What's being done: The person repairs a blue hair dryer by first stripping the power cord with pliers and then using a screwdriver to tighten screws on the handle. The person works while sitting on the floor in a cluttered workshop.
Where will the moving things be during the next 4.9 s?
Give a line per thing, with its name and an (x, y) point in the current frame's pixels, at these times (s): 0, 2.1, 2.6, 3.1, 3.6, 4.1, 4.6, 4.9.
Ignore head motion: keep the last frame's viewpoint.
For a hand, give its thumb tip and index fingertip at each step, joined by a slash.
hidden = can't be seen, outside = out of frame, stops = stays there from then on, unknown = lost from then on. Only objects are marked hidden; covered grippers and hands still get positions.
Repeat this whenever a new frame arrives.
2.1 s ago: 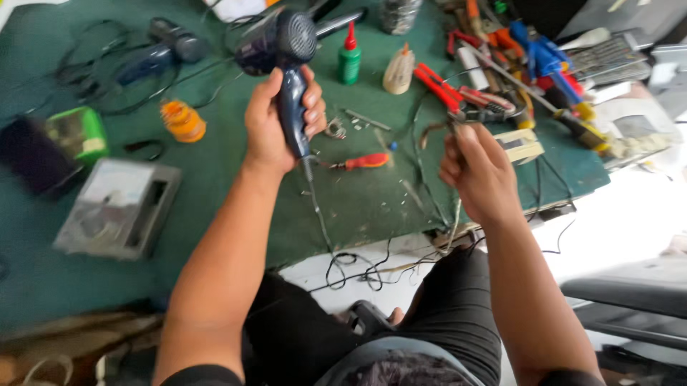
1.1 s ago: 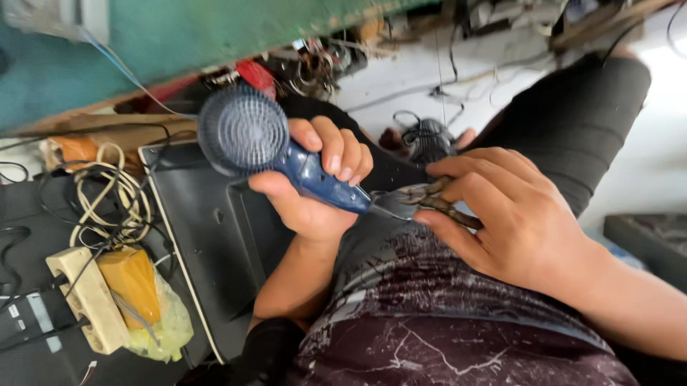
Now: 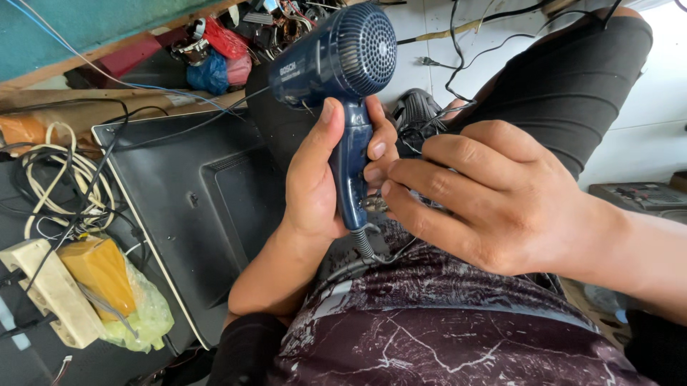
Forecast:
blue Bosch hair dryer: (343, 91) hidden hidden (350, 132) (379, 123) (384, 140) (364, 163) (372, 169)
worn cutting pliers with orange handle tip: (413, 196) hidden hidden (476, 153) (422, 118) (427, 144) (471, 147) (426, 172)
right hand: (396, 198)/(398, 198) (425, 159)/(405, 101) (471, 233)/(455, 222) (497, 139)/(467, 167) (454, 121)/(433, 152) (467, 135)/(463, 175) (497, 154)/(445, 174) (436, 177)/(425, 210)

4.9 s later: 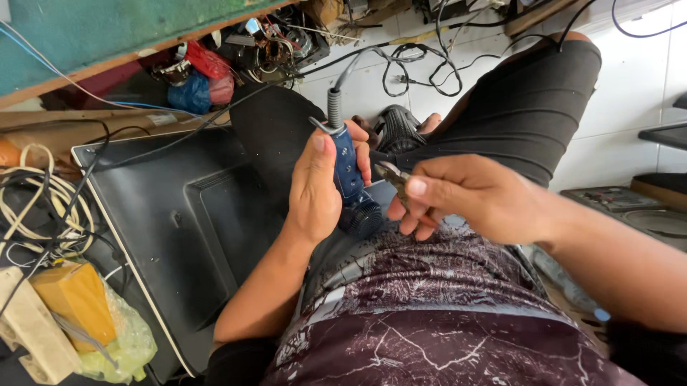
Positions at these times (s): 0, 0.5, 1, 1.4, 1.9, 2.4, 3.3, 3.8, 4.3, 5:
blue Bosch hair dryer: (351, 184) (347, 226) (347, 240) (351, 250) (357, 271) (363, 272) (346, 182) (341, 163) (346, 171) (348, 184)
worn cutting pliers with orange handle tip: (403, 186) (407, 166) (412, 191) (409, 190) (396, 188) (394, 187) (416, 151) (382, 212) (383, 212) (391, 222)
left hand: (324, 144)/(364, 147) (347, 155)/(368, 174) (366, 208)/(375, 178) (374, 210)/(377, 180) (382, 217)/(374, 184) (380, 217)/(367, 186) (363, 163)/(356, 138) (367, 167)/(353, 154) (371, 178)/(358, 167) (377, 185)/(367, 184)
right hand: (411, 190)/(404, 222) (401, 186)/(422, 209) (422, 194)/(429, 227) (410, 192)/(431, 229) (404, 192)/(432, 233) (405, 201)/(440, 219) (444, 163)/(408, 190) (389, 191)/(383, 251) (389, 194)/(411, 236) (394, 206)/(415, 245)

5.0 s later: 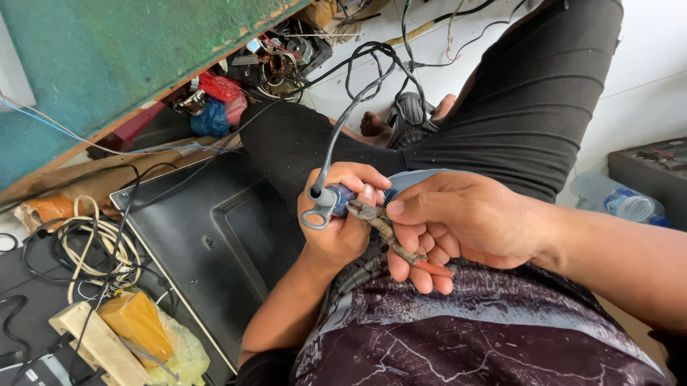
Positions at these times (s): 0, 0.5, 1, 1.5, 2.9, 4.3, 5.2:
blue Bosch hair dryer: (340, 198) (351, 205) (354, 194) (347, 195) (345, 254) outside outside
worn cutting pliers with orange handle tip: (389, 231) (399, 234) (379, 199) (402, 209) (423, 155) (313, 48) outside
left hand: (370, 195)/(359, 195) (379, 198)/(374, 199) (378, 189)/(368, 187) (372, 190)/(361, 184) (178, 153)/(280, 165) outside outside
right hand: (390, 214)/(416, 251) (401, 220)/(437, 254) (399, 208)/(437, 230) (412, 201)/(433, 241) (411, 216)/(415, 192) (313, 23)/(331, 86) (284, 5)/(352, 5)

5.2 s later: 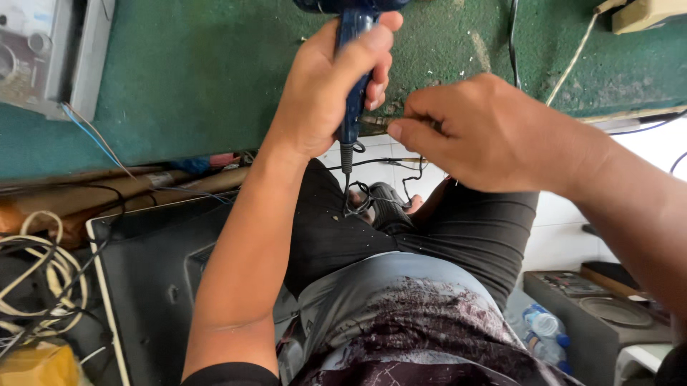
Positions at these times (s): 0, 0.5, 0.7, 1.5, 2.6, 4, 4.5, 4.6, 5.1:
blue Bosch hair dryer: (354, 27) (313, 58) (315, 57) (308, 22) (293, 3) (308, 38) (293, 47) (293, 47) (278, 47)
worn cutting pliers with orange handle tip: (395, 121) (384, 129) (383, 131) (382, 124) (331, 119) (406, 162) (397, 152) (389, 155) (370, 148)
left hand: (384, 40)/(399, 29) (341, 30)/(337, 80) (346, 39)/(336, 75) (349, 35)/(337, 72) (336, 27)/(325, 77) (354, 75)/(342, 110) (346, 80)/(338, 113) (342, 78)/(335, 114) (330, 86)/(328, 97)
right hand: (395, 135)/(446, 153) (384, 142)/(429, 165) (381, 145)/(438, 163) (375, 145)/(435, 143) (373, 115)/(404, 148) (401, 200)/(403, 182) (383, 176)/(409, 170) (374, 182)/(410, 175) (362, 171)/(391, 163)

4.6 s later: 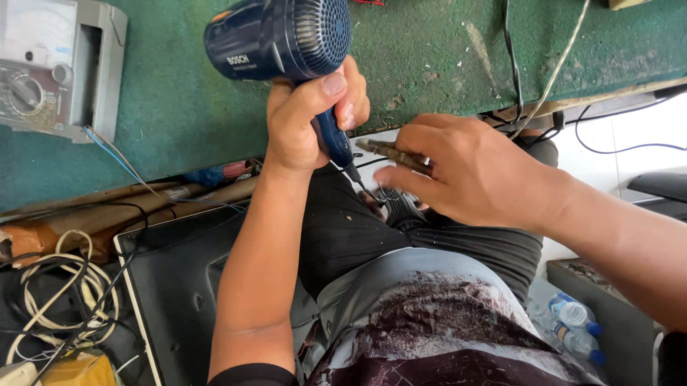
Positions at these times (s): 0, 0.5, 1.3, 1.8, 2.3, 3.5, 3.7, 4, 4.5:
blue Bosch hair dryer: (295, 62) (282, 64) (278, 41) (279, 25) (241, 35) (218, 58) (206, 26) (262, 15) (251, 32)
worn cutting pliers with orange handle tip: (395, 155) (379, 153) (360, 146) (355, 138) (369, 108) outside stops
left hand: (344, 87)/(340, 121) (333, 95)/(332, 106) (330, 67)/(330, 109) (328, 53)/(326, 98) (285, 54)/(285, 78) (240, 75)/(258, 72) (243, 48)/(252, 53) (289, 32)/(311, 24) (265, 42)/(299, 46)
right hand: (382, 183)/(418, 173) (370, 173)/(398, 163) (361, 166)/(398, 160) (385, 124)/(410, 148) (365, 145)/(407, 112) (379, 135)/(376, 103) (391, 135)/(383, 110) (430, 141)/(425, 122) (438, 130)/(442, 112)

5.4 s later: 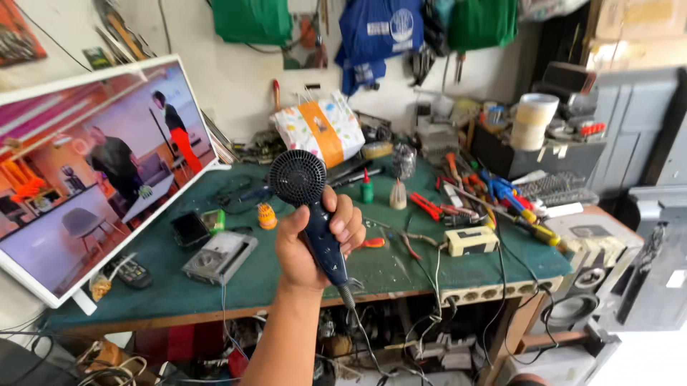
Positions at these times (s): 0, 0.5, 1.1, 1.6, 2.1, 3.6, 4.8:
blue Bosch hair dryer: (307, 200) (306, 242) (312, 228) (297, 239) (306, 236) (318, 243) (318, 239)
red and yellow screwdriver: (371, 243) (371, 243) (371, 243) (371, 243) (365, 243) (350, 288) hidden
left hand: (308, 219)/(332, 219) (316, 249)/(325, 254) (322, 235)/(329, 241) (307, 244)/(316, 248) (312, 246)/(322, 250) (333, 251)/(341, 255) (332, 248)/(329, 262)
right hand: (412, 271)/(403, 278) (392, 257)/(387, 270) outside (414, 378)/(418, 385) (369, 245)/(366, 237) (345, 282)/(347, 277) (348, 295)/(349, 293)

